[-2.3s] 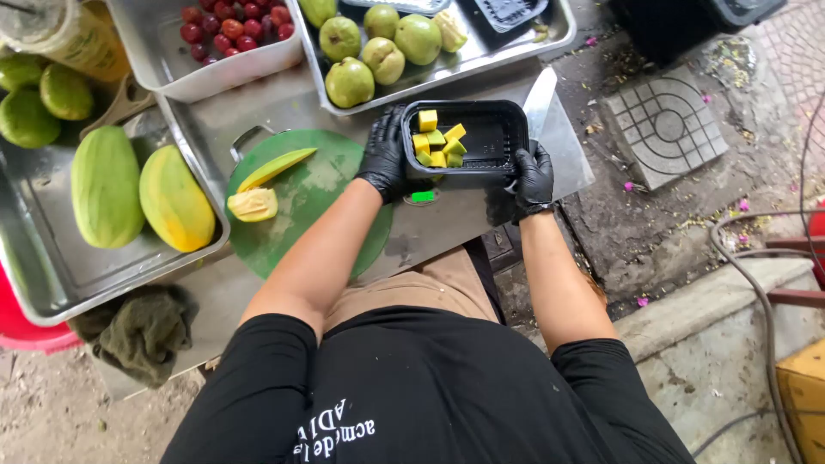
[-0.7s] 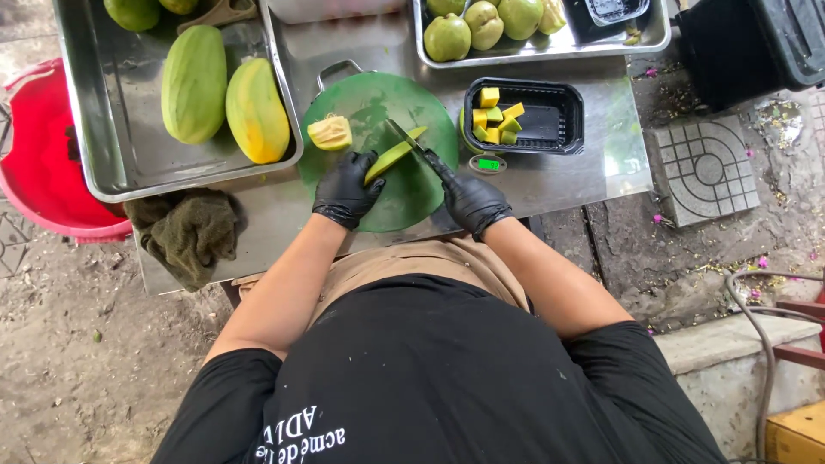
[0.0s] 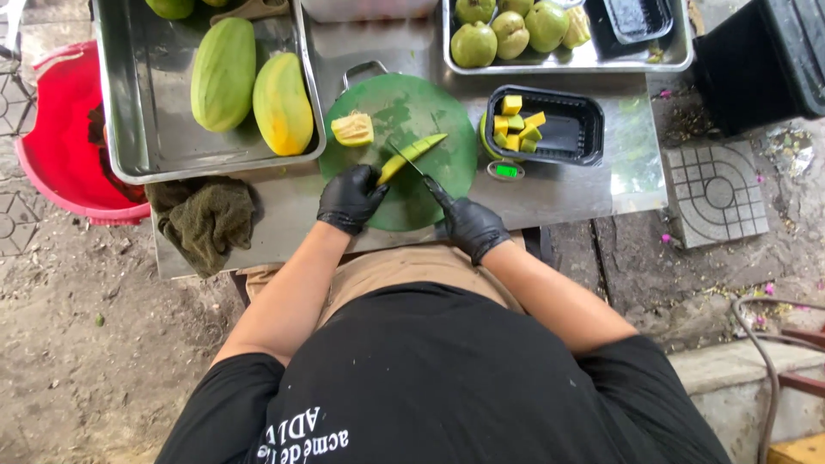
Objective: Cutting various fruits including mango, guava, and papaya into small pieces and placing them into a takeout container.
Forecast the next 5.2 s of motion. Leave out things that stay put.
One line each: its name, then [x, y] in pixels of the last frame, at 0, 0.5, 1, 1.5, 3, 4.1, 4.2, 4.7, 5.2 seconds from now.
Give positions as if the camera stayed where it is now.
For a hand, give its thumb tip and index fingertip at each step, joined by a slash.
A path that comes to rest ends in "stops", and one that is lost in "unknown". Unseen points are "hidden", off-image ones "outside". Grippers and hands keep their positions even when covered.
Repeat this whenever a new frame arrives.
large kitchen knife: [418, 170] [402, 178] [469, 177] [442, 170] [581, 149] [554, 192] [547, 183] [490, 211] [431, 222]
thin green mango strip: [410, 153] [408, 150] [430, 150] [434, 140] hidden hidden hidden hidden hidden
large yellow-green mango: [282, 104] [282, 104] [282, 104] [282, 104] [282, 104] [291, 105] [282, 100] [358, 132] [357, 122]
left hand: [386, 188]/[377, 177] [381, 186]/[369, 178] [435, 176]/[405, 131] [435, 144]/[438, 122] [506, 123]/[498, 76] [302, 85]/[263, 46] [292, 83]/[264, 51] [317, 83]/[352, 66] [310, 79]/[357, 63]
right hand: [449, 220]/[430, 175] [430, 225]/[418, 180] [480, 203]/[485, 168] [443, 202]/[445, 167] [580, 195]/[603, 158] [564, 248]/[562, 219] [559, 243]/[556, 215] [517, 250]/[500, 197] [483, 250]/[488, 227]

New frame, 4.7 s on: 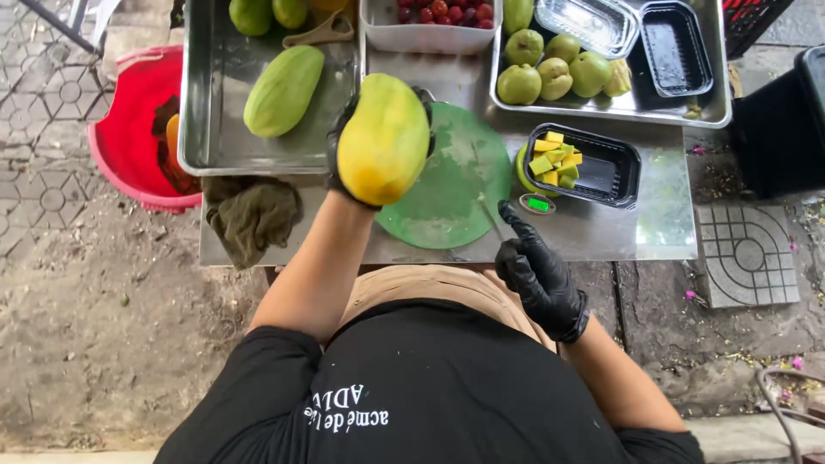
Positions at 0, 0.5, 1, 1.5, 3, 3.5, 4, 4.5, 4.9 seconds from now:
large kitchen knife: [496, 222] [441, 228] [439, 227] [441, 226] [420, 223] [423, 211] [424, 195] [435, 179] [446, 166]
large yellow-green mango: [383, 139] [384, 130] [395, 139] [396, 143] [391, 170] [389, 173] [391, 187] [399, 195] [410, 184]
left hand: [353, 96]/[385, 84] [348, 93]/[390, 82] [363, 96]/[405, 91] [366, 101]/[403, 97] [367, 115]/[404, 103] [365, 131]/[393, 123] [377, 147]/[408, 141] [390, 149]/[417, 137] [397, 195]/[416, 175]
right hand: [519, 260]/[507, 210] [487, 258]/[493, 237] [485, 260]/[502, 250] [487, 259]/[499, 248] [433, 244]/[454, 232] [429, 231]/[452, 224] [433, 226]/[457, 220] [444, 209]/[465, 202] [450, 190]/[486, 182]

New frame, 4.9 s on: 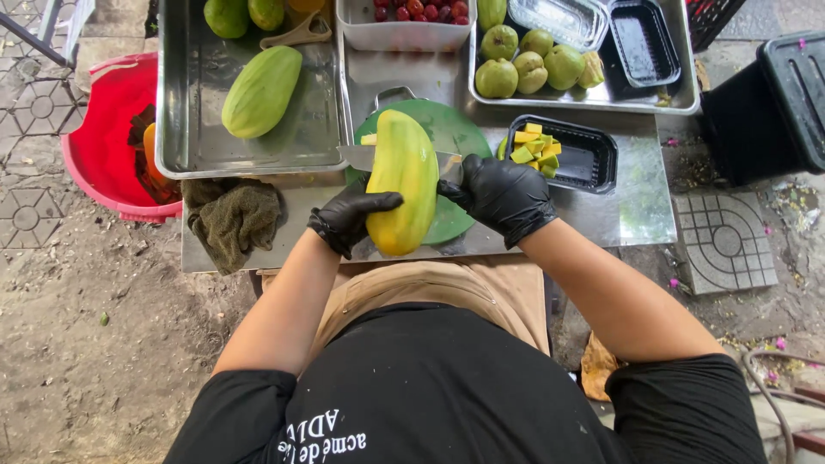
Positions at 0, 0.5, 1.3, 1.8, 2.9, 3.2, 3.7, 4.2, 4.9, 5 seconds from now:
large kitchen knife: [438, 164] [428, 152] [461, 63] [437, 128] [487, 154] [481, 159] [458, 138] [458, 156] [486, 232] [492, 230]
large yellow-green mango: [402, 182] [383, 181] [367, 169] [403, 135] [307, 104] [302, 110] stops
yellow-green mango cheek: hidden hidden hidden hidden [444, 179] [446, 177] [446, 170] [444, 171] [445, 162] [443, 160]
left hand: [391, 192]/[407, 173] [377, 191]/[396, 174] [364, 179]/[383, 169] [407, 131]/[397, 110] [372, 149]/[360, 110] [442, 219]/[463, 193] [453, 218]/[464, 182] [453, 214]/[454, 179] [451, 210]/[446, 177] [448, 212]/[444, 178]
right hand: [443, 187]/[477, 180] [439, 166]/[469, 151] [460, 113]/[490, 112] [417, 187]/[445, 119] [470, 184]/[486, 161] [489, 184]/[490, 159] [479, 160]/[463, 129] [480, 183]/[468, 155] [511, 278]/[499, 233] [516, 264]/[505, 219]

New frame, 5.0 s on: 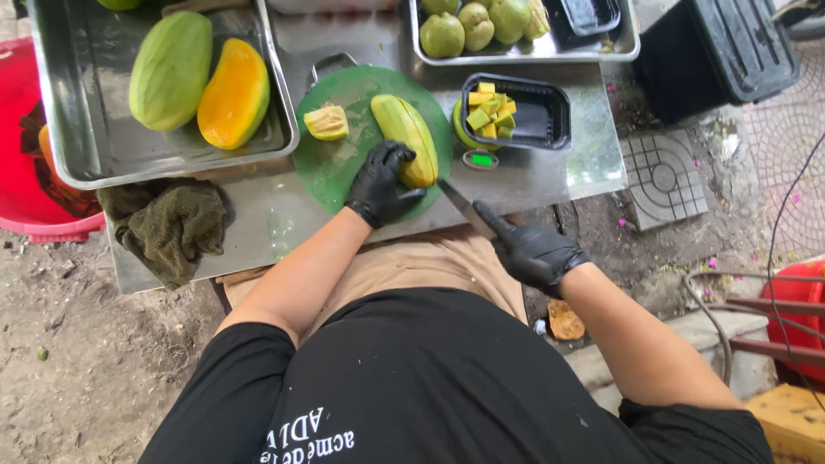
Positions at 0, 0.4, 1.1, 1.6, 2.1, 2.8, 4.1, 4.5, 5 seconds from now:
large kitchen knife: [468, 210] [403, 112] [397, 111] [419, 152] [445, 192] [435, 153] [387, 144] [378, 139] [373, 147]
thick yellow mango strip: hidden hidden hidden hidden hidden [403, 156] [373, 161] stops
left hand: [419, 194]/[410, 159] [413, 191]/[410, 160] [428, 190]/[433, 168] [424, 188]/[410, 178] [416, 182]/[411, 178] [394, 172]/[390, 134] [367, 181]/[365, 148] [369, 181]/[363, 151] [367, 179]/[357, 154]
right hand: [496, 242]/[480, 196] [435, 135]/[408, 95] [431, 147]/[404, 102] [447, 175]/[432, 143] [463, 225]/[452, 183] [460, 196]/[453, 158] [424, 179]/[397, 142] [405, 175]/[383, 138] [406, 179]/[380, 144]

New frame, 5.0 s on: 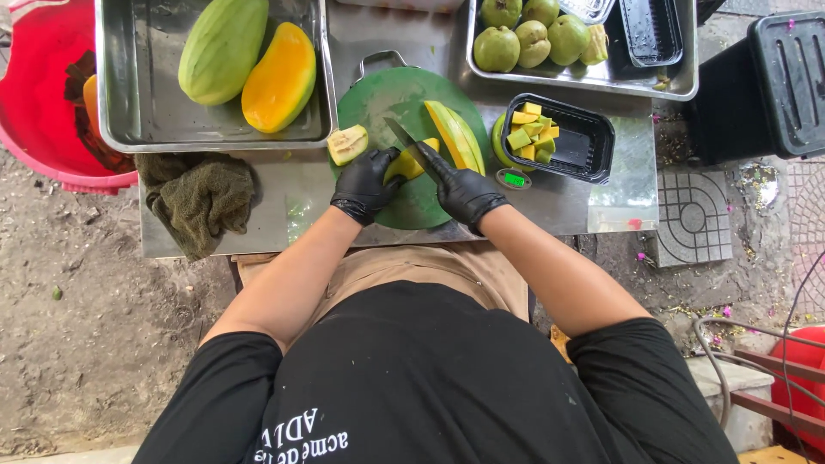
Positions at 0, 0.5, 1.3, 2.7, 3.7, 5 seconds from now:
large kitchen knife: [412, 148] [401, 147] [406, 159] [424, 187] [525, 189] [452, 199]
thick yellow mango strip: [409, 162] [406, 159] [407, 160] [410, 161] [438, 165] hidden
left hand: [403, 180]/[396, 153] [391, 182]/[385, 158] [387, 184]/[379, 163] [372, 191]/[370, 161] [519, 139]/[539, 108] [442, 152]/[451, 132]
right hand: [441, 185]/[421, 147] [439, 185]/[415, 145] [437, 195]/[415, 156] [443, 217]/[433, 173] [539, 207]/[534, 169] [466, 214]/[458, 181]

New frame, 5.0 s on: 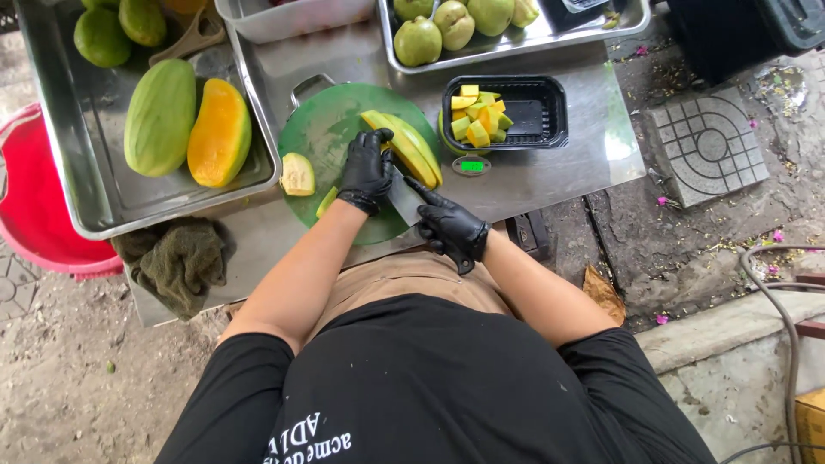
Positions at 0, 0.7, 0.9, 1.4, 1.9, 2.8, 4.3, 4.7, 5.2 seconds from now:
large kitchen knife: [404, 200] [531, 152] [527, 147] [522, 146] [574, 144] [559, 165] [556, 158] [558, 148] [552, 134]
small green mango chunk: [326, 202] [326, 202] [326, 202] [326, 202] [333, 201] [347, 197] [484, 115] [461, 112] [322, 149]
left hand: [388, 156]/[389, 134] [497, 121]/[505, 106] [501, 127]/[508, 102] [493, 149]/[505, 106] [404, 154]/[391, 104] [345, 206]/[348, 185] [481, 112]/[486, 110] [455, 108]/[464, 107] [360, 208]/[376, 188]
right hand: [419, 212]/[407, 180] [542, 179]/[549, 152] [534, 175]/[539, 143] [530, 172]/[533, 137] [576, 175]/[590, 139] [564, 197]/[575, 158] [565, 194]/[571, 163] [569, 186]/[573, 153] [559, 174]/[565, 140]

